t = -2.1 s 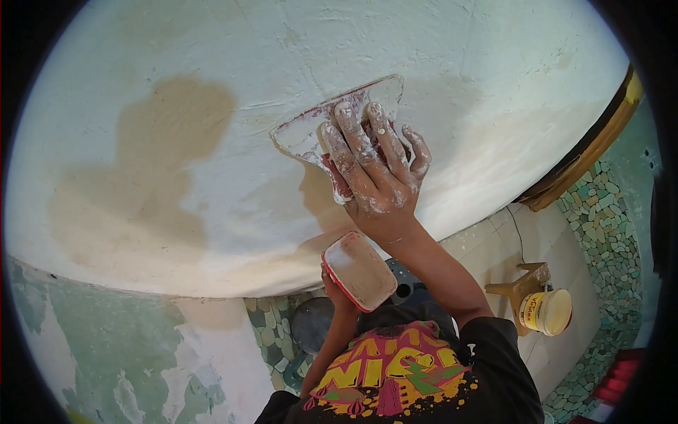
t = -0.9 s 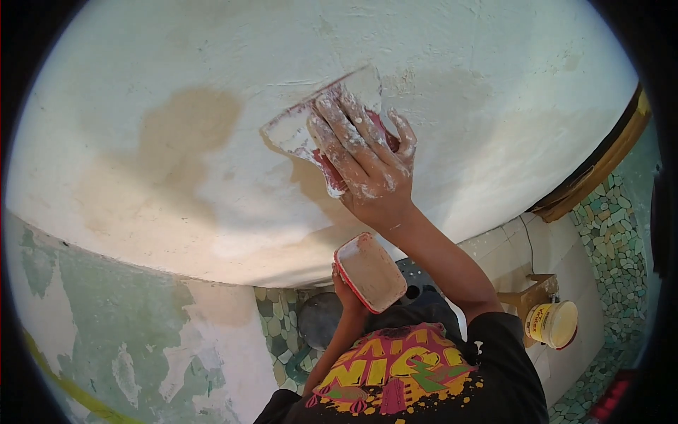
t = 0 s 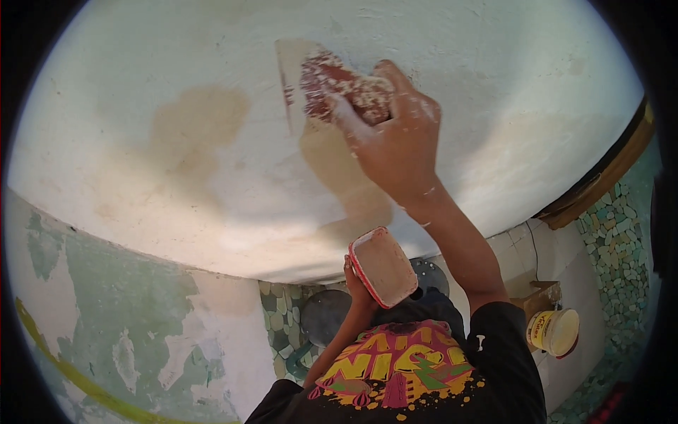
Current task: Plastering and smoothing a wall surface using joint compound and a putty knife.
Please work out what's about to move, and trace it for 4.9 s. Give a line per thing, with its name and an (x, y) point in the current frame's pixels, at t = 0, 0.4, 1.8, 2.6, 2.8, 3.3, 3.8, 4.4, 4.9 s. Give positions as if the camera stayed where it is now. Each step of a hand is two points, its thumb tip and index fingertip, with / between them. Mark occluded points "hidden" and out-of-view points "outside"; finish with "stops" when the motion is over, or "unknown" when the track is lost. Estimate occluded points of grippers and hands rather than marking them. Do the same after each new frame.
red putty knife: (326, 85) (399, 81) (409, 156) (400, 163) (418, 119) (432, 135) (398, 149) (406, 117) (448, 126)
right hand: (332, 103)/(367, 75) (404, 94)/(427, 90) (414, 171)/(398, 140) (400, 179)/(386, 150) (406, 143)/(393, 114) (418, 157)/(408, 132) (403, 161)/(392, 133) (390, 162)/(376, 124) (440, 151)/(437, 124)

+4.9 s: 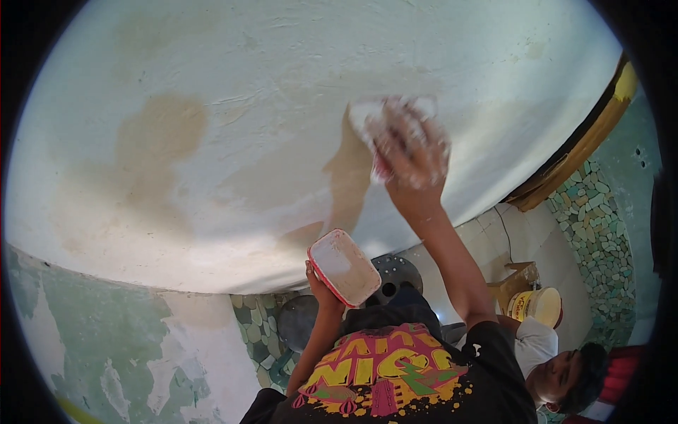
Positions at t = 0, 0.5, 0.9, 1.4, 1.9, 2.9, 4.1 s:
red putty knife: (390, 127) (376, 169) (363, 187) (356, 147) (435, 110) (460, 223) (438, 238)
red rectangular tub of compound: (344, 268) (348, 271) (344, 273) (350, 270) (359, 263) (381, 248) (401, 246)
left hand: (306, 264)/(326, 244) (310, 265)/(329, 247) (308, 270)/(326, 251) (313, 268)/(330, 248) (323, 261)/(338, 242) (332, 246)/(352, 224) (359, 247)/(374, 222)
right hand: (385, 153)/(377, 126) (379, 177)/(369, 157) (368, 200)/(357, 180) (354, 176)/(339, 143) (425, 141)/(421, 118) (461, 229)/(454, 217) (444, 248)/(430, 231)

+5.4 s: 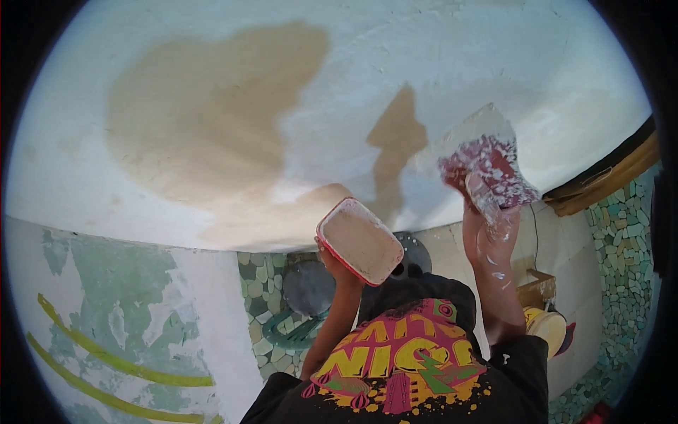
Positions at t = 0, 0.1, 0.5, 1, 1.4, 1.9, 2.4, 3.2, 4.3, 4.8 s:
red putty knife: (483, 159) (478, 141) (347, 117) (351, 120) (380, 211) (369, 174) (358, 102) (368, 142) (306, 163) (324, 155)
red rectangular tub of compound: (360, 242) (362, 239) (374, 242) (374, 243) (367, 243) (383, 237) (380, 240) (361, 243) hidden (322, 247)
left hand: (317, 241)/(336, 217) (319, 239)/(339, 215) (331, 237)/(354, 214) (331, 236)/(357, 214) (324, 235)/(349, 211) (338, 230)/(365, 208) (337, 233)/(364, 213) (326, 221)/(359, 210) unknown
right hand: (468, 187)/(476, 155) (462, 169)/(474, 135) (357, 141)/(340, 116) (358, 146)/(341, 118) (395, 218)/(388, 198) (393, 179)/(374, 154) (371, 129)/(359, 94) (373, 154)/(359, 125) (320, 165)/(296, 144) (327, 166)/(315, 150)

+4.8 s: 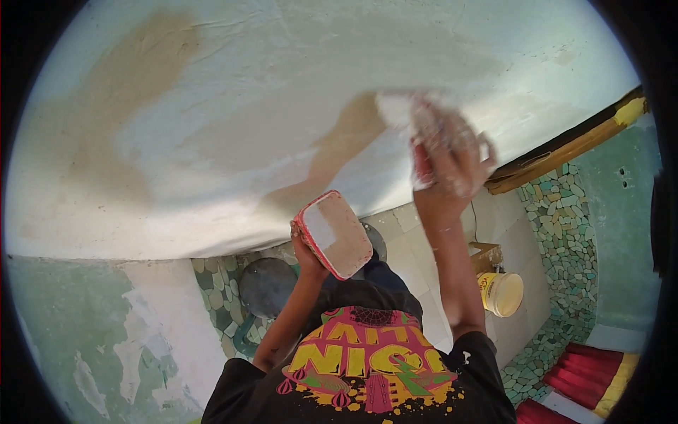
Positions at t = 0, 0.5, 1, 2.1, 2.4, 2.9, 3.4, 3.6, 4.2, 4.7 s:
red putty knife: (418, 127) (375, 171) (353, 187) (433, 244) (454, 247) (458, 265) (431, 292) (445, 317) (483, 331) (505, 319)
red rectangular tub of compound: (334, 234) (314, 246) (314, 251) (401, 246) (430, 251) (438, 264) (404, 287) (431, 312) (480, 325) (502, 312)
left hand: (292, 221)/(319, 202) (271, 242)/(292, 221) (271, 247)/(291, 225) (379, 216)/(403, 215) (424, 227)/(436, 224) (441, 253)/(441, 238) (404, 274)/(404, 271) (423, 293)/(426, 293) (480, 316)/(480, 313) (497, 308)/(497, 305)
right hand: (413, 139)/(416, 120) (375, 179)/(377, 160) (360, 196)/(358, 177) (434, 248)/(443, 234) (451, 251)/(460, 237) (458, 268)/(461, 255) (429, 293)/(434, 291) (444, 314)/(448, 313) (485, 328)/(485, 329) (506, 316)/(506, 319)

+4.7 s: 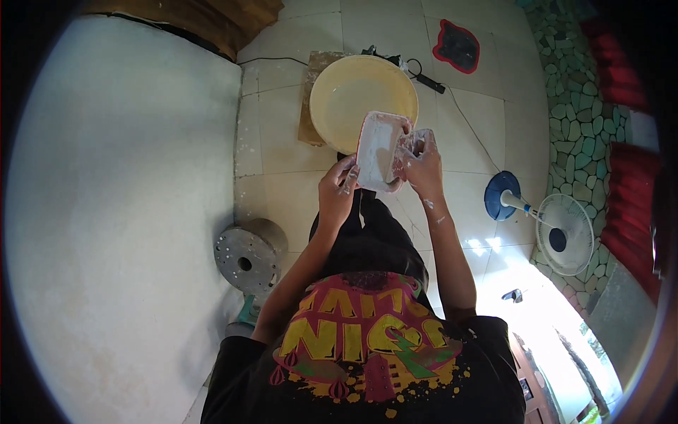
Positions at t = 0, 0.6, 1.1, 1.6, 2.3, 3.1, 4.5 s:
red putty knife: (408, 149) (380, 106) (379, 113) (378, 118) (377, 118) (383, 103) (286, 337)
red rectangular tub of compound: (382, 152) (368, 115) (373, 126) (373, 132) (369, 128) (368, 110) (290, 309)
left hand: (357, 169)/(357, 159) (353, 127)/(349, 114) (356, 133)/(358, 131) (361, 135)/(359, 137) (356, 134)/(356, 134) (332, 123)/(339, 126) (270, 336)/(261, 303)
right hand: (399, 148)/(412, 145) (370, 106)/(388, 97) (369, 107)/(382, 115) (371, 114)/(381, 120) (368, 108)/(381, 119) (380, 101)/(383, 86) (297, 341)/(279, 337)

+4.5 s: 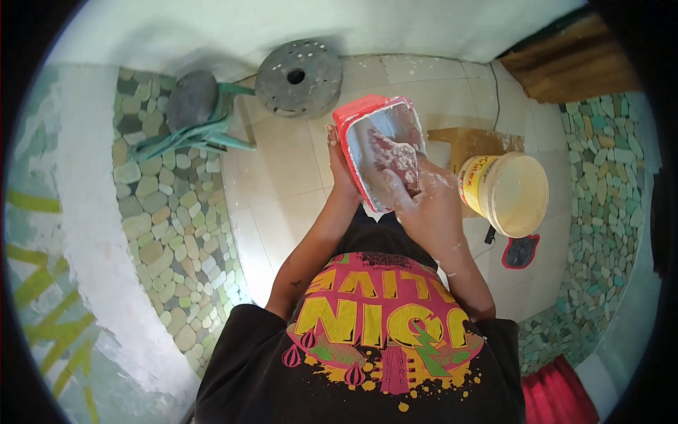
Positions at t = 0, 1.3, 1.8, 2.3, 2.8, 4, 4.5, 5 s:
red putty knife: (394, 161) (212, 78) (211, 47) (195, 40) (179, 39) (177, 41) (191, 16) (168, 33)
red rectangular tub of compound: (379, 152) (253, 88) (231, 68) (225, 53) (220, 46) (222, 45) (210, 41) (216, 55)
left hand: (324, 128)/(367, 112) (218, 105)/(237, 80) (187, 71)/(216, 62) (190, 66)/(216, 43) (188, 59)/(212, 34) (209, 58)/(220, 45) (195, 42)/(217, 25) (210, 41)/(227, 32)
right hand: (389, 176)/(389, 150) (230, 68)/(216, 60) (215, 56)/(213, 51) (197, 49)/(195, 39) (181, 42)/(181, 35) (177, 42)/(182, 37) (188, 23)/(198, 14) (180, 21)/(169, 22)

